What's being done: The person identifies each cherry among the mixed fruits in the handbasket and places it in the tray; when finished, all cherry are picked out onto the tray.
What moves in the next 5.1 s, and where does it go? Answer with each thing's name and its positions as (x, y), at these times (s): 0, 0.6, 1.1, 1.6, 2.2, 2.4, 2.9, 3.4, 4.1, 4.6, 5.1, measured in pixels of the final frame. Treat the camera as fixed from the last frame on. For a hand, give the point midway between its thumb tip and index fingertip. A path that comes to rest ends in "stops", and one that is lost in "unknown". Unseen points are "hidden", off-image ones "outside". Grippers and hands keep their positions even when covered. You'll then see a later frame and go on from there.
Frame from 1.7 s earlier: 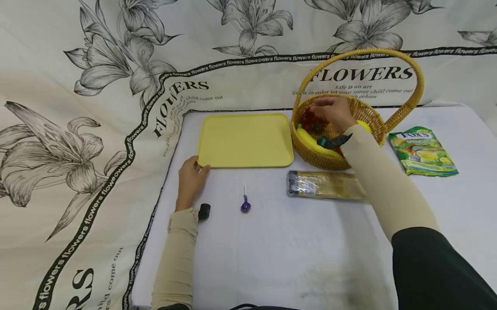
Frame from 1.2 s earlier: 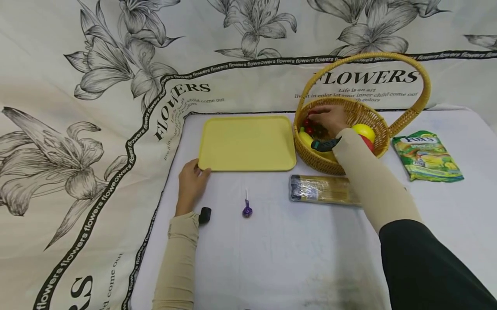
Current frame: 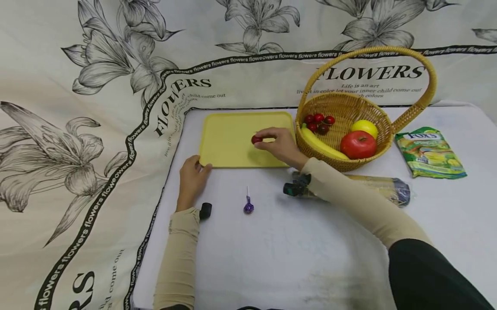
red cherry: (256, 139) (228, 136) (230, 140) stops
red cherry: (330, 121) (330, 121) (330, 121) (329, 119) (327, 117) (329, 116) (324, 113) (263, 134) (239, 137) stops
right hand: (263, 141) (234, 138) (239, 140) (311, 128) (331, 116) (332, 113) (326, 115) (270, 133) (245, 136) (253, 133) (324, 115)

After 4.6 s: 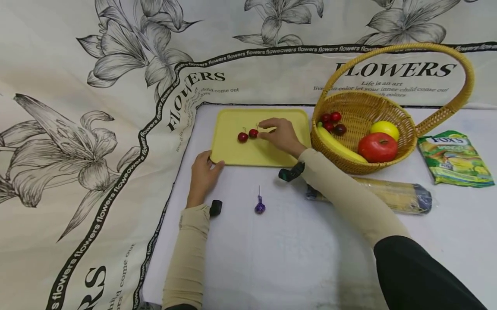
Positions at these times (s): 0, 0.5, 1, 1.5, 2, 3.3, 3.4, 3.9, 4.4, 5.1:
red cherry: (335, 117) (335, 117) (334, 117) (345, 108) (324, 119) (266, 134) stops
dark red cherry: (340, 129) (340, 129) (340, 129) (340, 129) (340, 129) (340, 129) (340, 129) (340, 129) (340, 128) (340, 118)
right hand: (267, 130) (344, 113) (339, 117) (349, 108) (328, 119) (271, 136) (273, 134) (324, 123) (345, 126) (342, 121)

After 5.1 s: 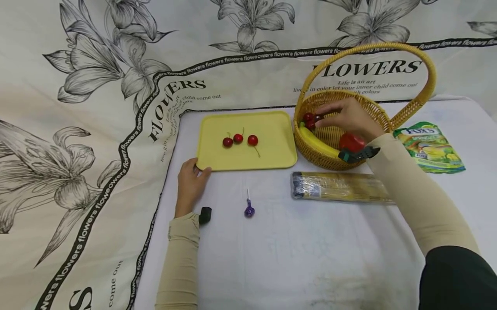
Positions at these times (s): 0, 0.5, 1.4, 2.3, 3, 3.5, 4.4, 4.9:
dark red cherry: (318, 118) (278, 131) (263, 139) stops
red cherry: (311, 125) (311, 125) (311, 125) (308, 123) (299, 121) (247, 148) (227, 157) (228, 157)
right hand: (321, 120) (283, 133) (271, 137) (314, 125) (304, 121) (252, 148) (237, 154) (311, 115)

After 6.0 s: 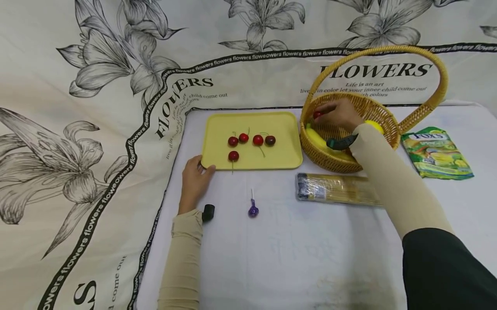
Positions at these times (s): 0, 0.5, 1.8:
red cherry: (318, 115) (318, 122) (248, 150)
right hand: (321, 117) (321, 125) (253, 153)

